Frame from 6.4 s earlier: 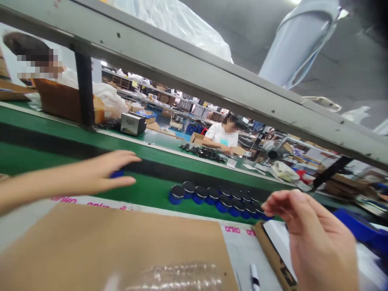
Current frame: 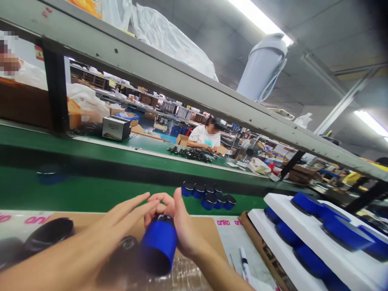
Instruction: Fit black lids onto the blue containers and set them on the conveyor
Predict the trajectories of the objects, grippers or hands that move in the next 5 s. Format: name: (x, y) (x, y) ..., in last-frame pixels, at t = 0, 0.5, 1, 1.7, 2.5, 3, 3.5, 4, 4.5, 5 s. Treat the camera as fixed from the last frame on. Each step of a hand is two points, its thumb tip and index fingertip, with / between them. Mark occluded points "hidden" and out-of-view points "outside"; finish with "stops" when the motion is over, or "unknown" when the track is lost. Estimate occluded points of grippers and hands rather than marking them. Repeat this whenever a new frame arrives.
blue container with black lid: (159, 245) (162, 253) (158, 250) (157, 244) (153, 239) (150, 241) (186, 212) outside outside outside
blue container with black lid: (188, 188) (188, 188) (188, 188) (188, 188) (188, 188) (188, 188) (188, 188) (188, 188) (174, 184) (170, 204)
blue container with black lid: (199, 191) (199, 191) (199, 191) (199, 191) (199, 191) (199, 191) (199, 191) (199, 191) (183, 189) (171, 212)
blue container with black lid: (209, 200) (209, 200) (209, 200) (209, 200) (209, 200) (209, 200) (209, 200) (209, 200) (209, 200) (191, 198)
right hand: (177, 184)/(150, 203) (204, 210)/(169, 196) (202, 209)/(173, 207) (203, 203)/(194, 199) (149, 272)/(167, 196) (160, 273)/(168, 199) (178, 231)/(194, 196) (380, 241)/outside outside (189, 196)/(192, 188)

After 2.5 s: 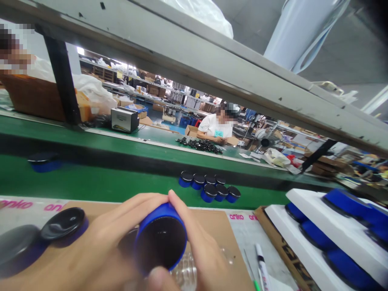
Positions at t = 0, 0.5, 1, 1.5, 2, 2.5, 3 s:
blue container with black lid: (161, 238) (157, 240) (197, 211) outside outside stops
blue container with black lid: (186, 179) (186, 179) (186, 179) (186, 179) (176, 174) (168, 194) (152, 237)
blue container with black lid: (198, 181) (198, 181) (198, 181) (198, 181) (189, 180) (177, 203) (171, 234)
blue container with black lid: (209, 193) (209, 193) (209, 193) (209, 193) (209, 193) (198, 190) (195, 191)
right hand: (155, 280)/(174, 193) (168, 284)/(176, 196) (189, 237)/(207, 193) outside outside (199, 188)/(202, 180) (194, 191)/(197, 183)

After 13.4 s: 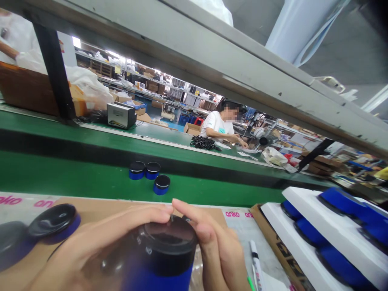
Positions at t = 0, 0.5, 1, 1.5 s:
blue container with black lid: (167, 255) (163, 253) (155, 245) (158, 248)
right hand: (196, 220)/(175, 201) (194, 223)/(174, 207) (177, 217)/(161, 195) (167, 224)/(155, 194)

